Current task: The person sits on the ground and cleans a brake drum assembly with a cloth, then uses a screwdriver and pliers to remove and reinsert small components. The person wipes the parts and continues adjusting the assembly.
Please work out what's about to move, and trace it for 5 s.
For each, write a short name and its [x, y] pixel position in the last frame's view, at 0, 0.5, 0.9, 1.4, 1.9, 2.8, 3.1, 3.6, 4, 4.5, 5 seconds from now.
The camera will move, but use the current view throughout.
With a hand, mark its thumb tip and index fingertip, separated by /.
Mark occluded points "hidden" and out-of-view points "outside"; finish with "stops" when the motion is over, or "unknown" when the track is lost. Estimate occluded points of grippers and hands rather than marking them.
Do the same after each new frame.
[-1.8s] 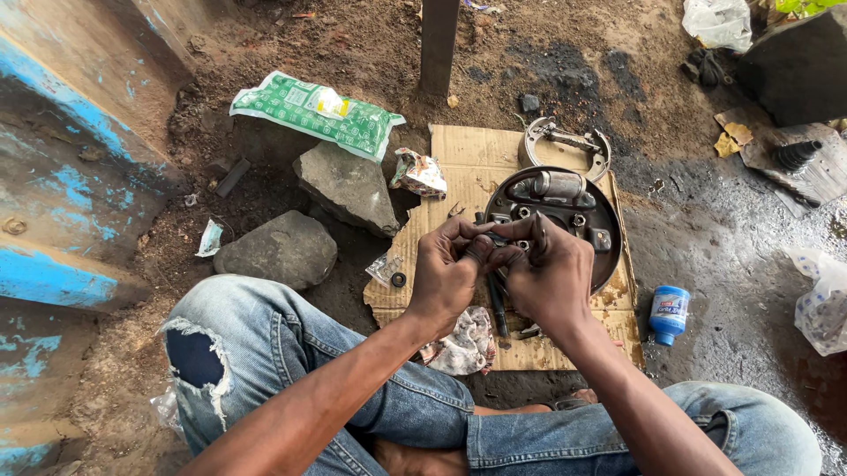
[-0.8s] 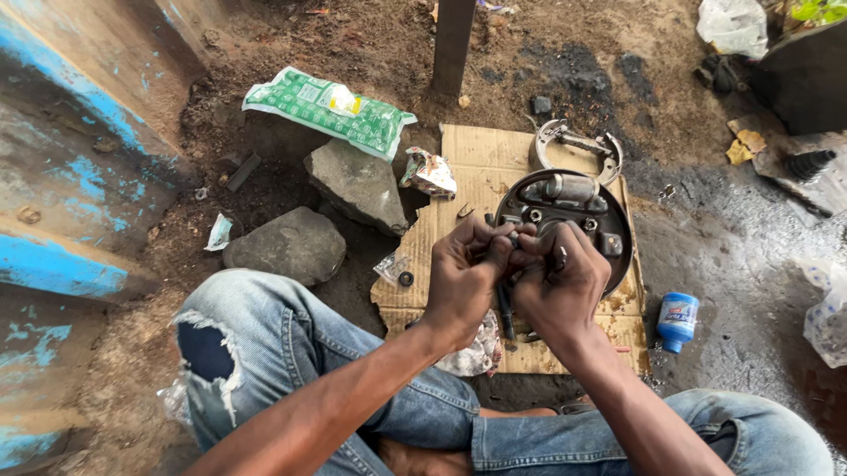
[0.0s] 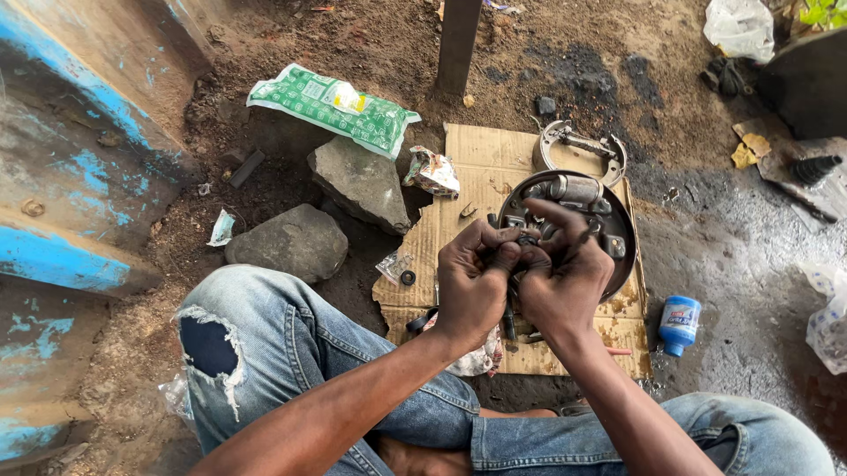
green-handled screwdriver: [582, 241] [565, 259] [587, 225] [571, 258] [565, 263] [572, 289] [567, 294] [556, 289] [545, 284] [539, 282] [551, 277]
small metal brake piston: [524, 243] [517, 241] [513, 231] [481, 219] [484, 236] [484, 254] [482, 252] [478, 246] stops
left hand: [518, 242]/[514, 252] [520, 245]/[517, 251] [514, 248]/[531, 217] [467, 222]/[488, 209] [477, 223]/[498, 226] [473, 263]/[498, 259] [470, 255]/[495, 256] [463, 251]/[488, 244] [461, 241]/[481, 238] [471, 254]/[483, 246] [480, 251]/[481, 248]
right hand: [541, 253]/[537, 216] [536, 243]/[549, 258] [531, 233]/[535, 243] [566, 206]/[552, 214] [524, 251]/[521, 247] [513, 278]/[504, 274] [507, 280]/[498, 266] [506, 277]/[498, 274] [495, 266]/[488, 258] [495, 266]/[489, 258] [500, 264]/[496, 263]

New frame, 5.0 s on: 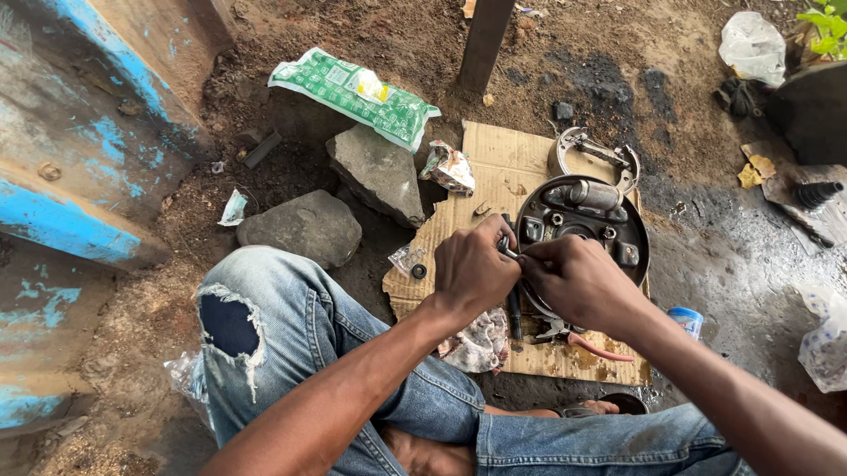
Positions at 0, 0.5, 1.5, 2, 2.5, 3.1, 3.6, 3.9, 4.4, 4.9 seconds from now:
green-handled screwdriver: [576, 280] [571, 278] [567, 269] [566, 254] [568, 252] [622, 272] [626, 254] [588, 271] [552, 250] [554, 238]
small metal brake piston: [503, 245] [508, 254] [503, 253] [507, 247] [499, 235] [496, 233] [492, 232] [469, 220] [474, 209] [511, 231]
left hand: [505, 250]/[505, 248] [524, 246]/[497, 248] [520, 247]/[503, 253] [520, 242]/[498, 238] [489, 227]/[501, 227] [484, 217]/[498, 226] [477, 217]/[491, 223] [483, 218]/[487, 227] [462, 197]/[486, 199] [518, 223]/[520, 237]
right hand: [526, 264]/[520, 264] [528, 266]/[521, 267] [536, 267]/[518, 266] [535, 257]/[533, 271] [537, 249]/[548, 266] [520, 246]/[538, 256] [535, 241]/[545, 257] [497, 246]/[510, 251] [512, 226]/[513, 213] [511, 257]/[511, 227]

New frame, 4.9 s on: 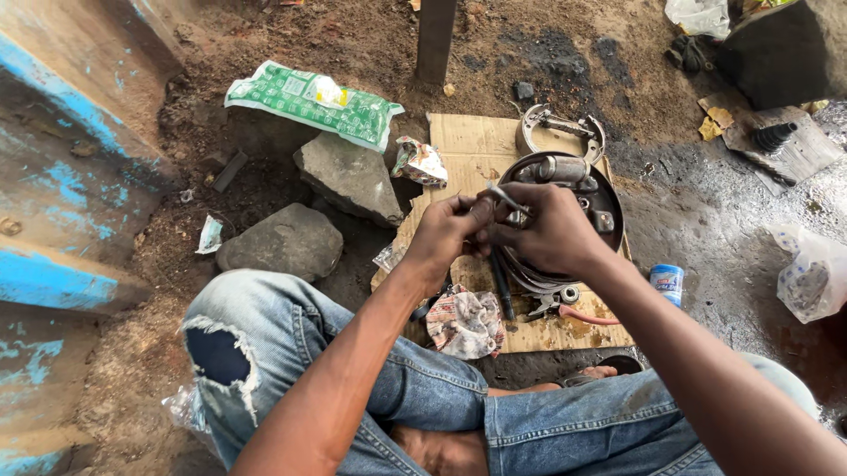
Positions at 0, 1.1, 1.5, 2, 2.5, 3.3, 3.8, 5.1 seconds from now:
green-handled screwdriver: [523, 212] [609, 247] [608, 250] [550, 276] [551, 265] [559, 261] [546, 266] [559, 281]
small metal brake piston: [482, 212] [556, 214] [558, 210] [506, 219] [477, 253] [467, 237] [472, 241] [492, 245]
black rubber dust boot: hidden hidden hidden [488, 211] [487, 235] [512, 239] [507, 240] [520, 252]
stained white cloth rag: [464, 324] [484, 340] [478, 330] stops
left hand: [487, 202]/[492, 216] [509, 299]/[477, 309] [427, 298]/[431, 282] [479, 211]/[495, 209] [482, 227]/[498, 235] [506, 250]/[504, 241] [502, 256]/[493, 250] [503, 272]/[505, 246]
right hand: [484, 236]/[481, 207] [562, 218]/[559, 198] [562, 221]/[559, 202] [516, 228]/[506, 214] [498, 247]/[489, 225] [517, 245]/[524, 237] [514, 244]/[513, 235] [521, 250]/[513, 237]

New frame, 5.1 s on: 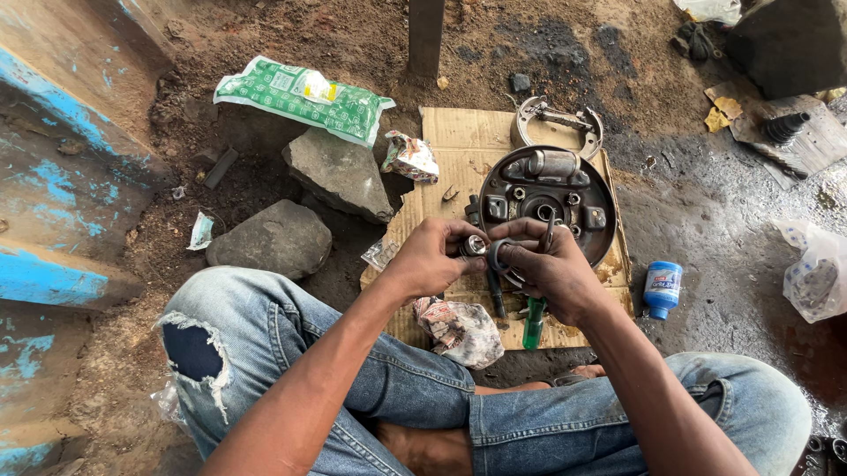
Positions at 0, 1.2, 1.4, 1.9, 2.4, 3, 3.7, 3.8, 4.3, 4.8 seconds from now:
green-handled screwdriver: [540, 284] [533, 283] [533, 283] [535, 279] [535, 278] [537, 288] [512, 269] [517, 277] [500, 314] [495, 321]
small metal brake piston: [474, 246] [476, 256] [474, 251] [469, 246] [468, 242] [465, 241] [431, 216] [437, 220] [437, 226] [436, 228]
black rubber dust boot: [500, 254] [482, 255] [483, 254] [479, 251] [480, 251] [472, 245] [439, 220] [445, 225] [444, 232] [445, 234]
left hand: [484, 274]/[488, 247] [494, 274]/[490, 264] [483, 271]/[478, 255] [477, 264]/[472, 249] [473, 261]/[473, 248] [467, 254]/[471, 249] [443, 227]/[433, 218] [449, 230]/[437, 219] stops
right hand: [501, 252]/[495, 238] [491, 253]/[491, 249] [490, 257]/[485, 249] [490, 257]/[485, 249] [490, 259]/[486, 250] [483, 260]/[485, 250] [491, 269]/[477, 248] [490, 265]/[474, 246] [474, 278]/[463, 265] [468, 277]/[471, 279]

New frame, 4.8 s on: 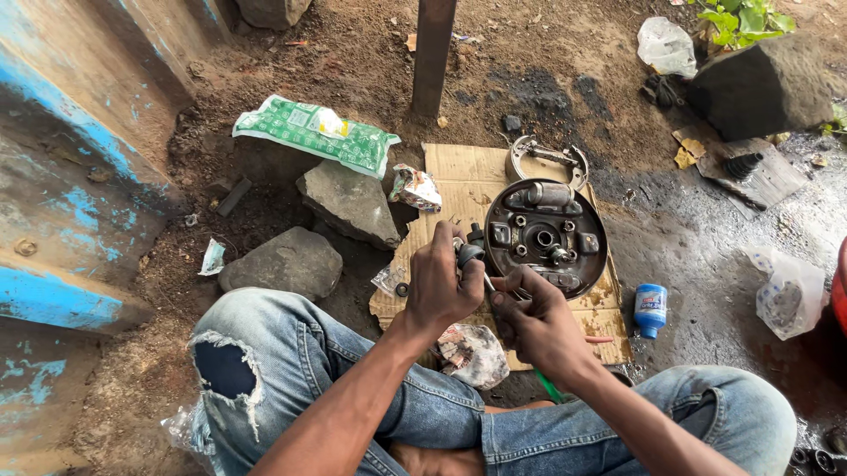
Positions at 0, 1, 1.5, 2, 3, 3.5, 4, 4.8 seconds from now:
green-handled screwdriver: [519, 333] [519, 343] [577, 316] [614, 292] [581, 269] [540, 248] [540, 279] [552, 247]
small metal brake piston: [463, 250] [468, 252] [486, 279] [516, 322] [470, 255] [483, 262] [497, 258] [486, 244]
black rubber dust boot: [471, 255] [477, 260] [493, 280] [526, 323] [472, 255] [498, 262] [508, 258] [494, 241]
left hand: [472, 255]/[462, 243] [486, 258]/[466, 240] [493, 291]/[487, 298] [513, 332]/[494, 343] [486, 285]/[482, 266] [488, 247]/[493, 260] [497, 250]/[497, 245] [474, 238]/[478, 239]
right hand: [493, 294]/[494, 296] [502, 304]/[497, 295] [535, 312]/[531, 309] [560, 320]/[541, 317] [544, 262]/[546, 242] [509, 257]/[502, 252] [512, 266]/[508, 258] [508, 254]/[515, 240]

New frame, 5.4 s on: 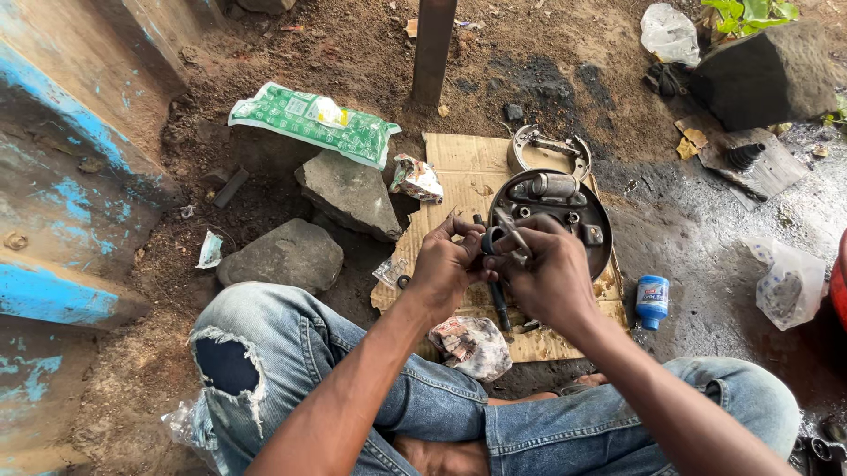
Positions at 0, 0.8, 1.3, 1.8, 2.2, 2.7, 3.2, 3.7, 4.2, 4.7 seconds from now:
green-handled screwdriver: [524, 249] [522, 249] [605, 185] [635, 222] [621, 225] [623, 233] [621, 234] [567, 272] [567, 283] [560, 284]
small metal brake piston: [487, 242] [477, 252] [425, 225] [441, 239] [442, 241] [437, 245] [437, 245] hidden hidden hidden
black rubber dust boot: [494, 241] [484, 250] [425, 224] [442, 238] [443, 241] [437, 241] [437, 241] hidden hidden hidden
black rubber dust boot: hidden hidden hidden hidden hidden hidden hidden [496, 270] [514, 275] [516, 275]
left hand: [476, 236]/[478, 231] [471, 236]/[481, 244] [439, 239]/[442, 215] [437, 253]/[446, 232] [427, 259]/[447, 232] [429, 279]/[442, 263] [422, 308]/[426, 306] [490, 272]/[497, 255] [507, 271]/[513, 250] [508, 275]/[503, 252]
right hand: [501, 259]/[498, 252] [502, 262]/[484, 227] [561, 199]/[569, 182] [589, 223]/[593, 218] [580, 228]/[582, 222] [583, 232]/[585, 225] [584, 236]/[587, 227] [530, 281]/[522, 273] [518, 282]/[516, 277] [518, 284]/[528, 284]

